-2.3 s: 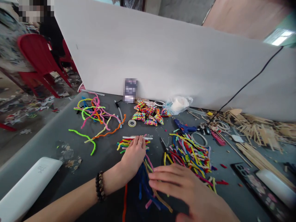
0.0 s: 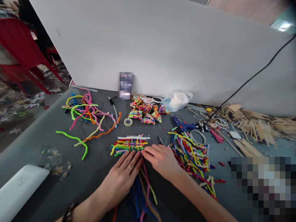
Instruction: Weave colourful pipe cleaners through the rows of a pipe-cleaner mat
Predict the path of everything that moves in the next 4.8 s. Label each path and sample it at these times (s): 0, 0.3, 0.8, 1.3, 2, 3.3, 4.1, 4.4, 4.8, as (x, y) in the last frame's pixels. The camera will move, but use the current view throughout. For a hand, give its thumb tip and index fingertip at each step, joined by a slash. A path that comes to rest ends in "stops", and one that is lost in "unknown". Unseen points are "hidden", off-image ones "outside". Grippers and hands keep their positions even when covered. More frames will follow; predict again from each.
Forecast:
left hand: (132, 171)/(144, 161) (130, 168)/(142, 162) (130, 170)/(143, 163) (129, 168)/(141, 163) (125, 165)/(140, 160) (129, 170)/(143, 160) (130, 175)/(143, 166) (130, 172)/(146, 164) (132, 175)/(142, 168)
right hand: (147, 153)/(143, 154) (144, 156)/(142, 154) (144, 160)/(139, 158) (143, 180)/(141, 174) (141, 171)/(140, 171) (144, 147)/(145, 148) (145, 154)/(146, 153) (146, 152)/(144, 152) (145, 150)/(143, 151)

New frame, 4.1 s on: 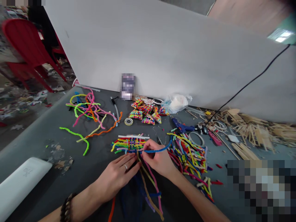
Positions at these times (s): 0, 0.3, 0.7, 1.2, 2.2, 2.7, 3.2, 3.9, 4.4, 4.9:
left hand: (129, 172)/(142, 164) (129, 169)/(145, 162) (131, 172)/(141, 166) (124, 165)/(138, 154) (124, 167)/(140, 156) (129, 168)/(143, 158) (126, 166)/(141, 155) (130, 169)/(141, 158) (126, 166)/(140, 156) (126, 165)/(138, 158)
right hand: (144, 152)/(145, 152) (145, 150)/(144, 150) (144, 149)/(143, 150) (143, 154)/(141, 153) (141, 150)/(139, 151) (142, 150)/(141, 152) (141, 148)/(141, 149) (141, 147)/(140, 147) (142, 151)/(142, 152) (144, 164)/(139, 162)

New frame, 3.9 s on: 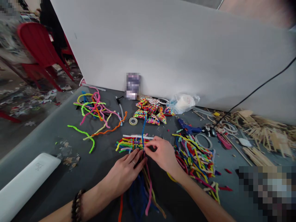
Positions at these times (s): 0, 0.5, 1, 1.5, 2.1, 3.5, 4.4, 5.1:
left hand: (134, 169)/(146, 158) (130, 166)/(144, 157) (130, 164)/(142, 158) (130, 163)/(141, 158) (129, 164)/(143, 159) (129, 165)/(142, 162) (128, 163)/(144, 154) (132, 166)/(143, 156)
right hand: (145, 147)/(145, 148) (146, 152)/(147, 153) (148, 165)/(143, 162) (147, 163)/(143, 162) (147, 160)/(143, 158) (147, 161)/(141, 157) (147, 164)/(144, 164) (147, 150)/(147, 150)

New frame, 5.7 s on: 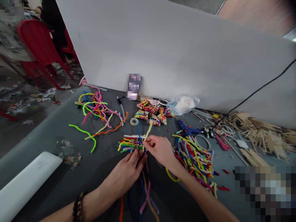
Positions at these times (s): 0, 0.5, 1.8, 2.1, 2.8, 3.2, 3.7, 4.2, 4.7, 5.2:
left hand: (138, 169)/(146, 156) (136, 168)/(146, 156) (135, 169)/(147, 159) (135, 170)/(147, 159) (135, 171)/(149, 161) (131, 163)/(142, 157) (131, 163)/(141, 158) (131, 157)/(138, 162) (125, 162)/(135, 164) (135, 166)/(139, 170)
right hand: (145, 142)/(147, 145) (149, 148)/(148, 148) (148, 150)/(149, 151) (150, 152)/(148, 151) (149, 150)/(147, 151) (145, 152)/(147, 152) (147, 159)/(144, 159) (144, 164)/(142, 164) stops

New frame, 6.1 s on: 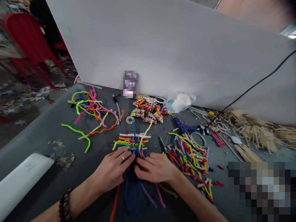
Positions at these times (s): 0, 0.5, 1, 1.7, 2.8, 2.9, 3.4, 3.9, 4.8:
left hand: (123, 163)/(136, 158) (127, 164)/(136, 158) (131, 166)/(135, 159) (124, 158)/(137, 158) (131, 168)/(140, 160) (130, 167)/(140, 160) (125, 158)/(133, 155) (123, 159)/(132, 159) (130, 165)/(134, 158)
right hand: (139, 167)/(136, 168) (141, 158)/(137, 156) (136, 141)/(137, 142) (141, 145)/(140, 145) (140, 146)/(140, 148) (140, 146)/(139, 148) (139, 158)/(136, 159) (139, 166)/(133, 162) (136, 145)/(135, 144)

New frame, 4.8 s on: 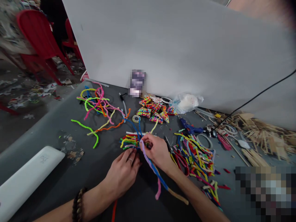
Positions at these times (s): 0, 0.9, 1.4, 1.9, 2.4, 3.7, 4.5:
left hand: (137, 163)/(140, 156) (129, 153)/(133, 151) (128, 151)/(135, 149) (129, 157)/(135, 153) (131, 156)/(136, 150) (136, 169)/(147, 160) (138, 167)/(145, 162)
right hand: (143, 144)/(142, 142) (137, 152)/(136, 151) (135, 165)/(135, 164) (139, 151)/(138, 152) (138, 144)/(138, 143) (153, 172)/(146, 159) (150, 181)/(142, 169)

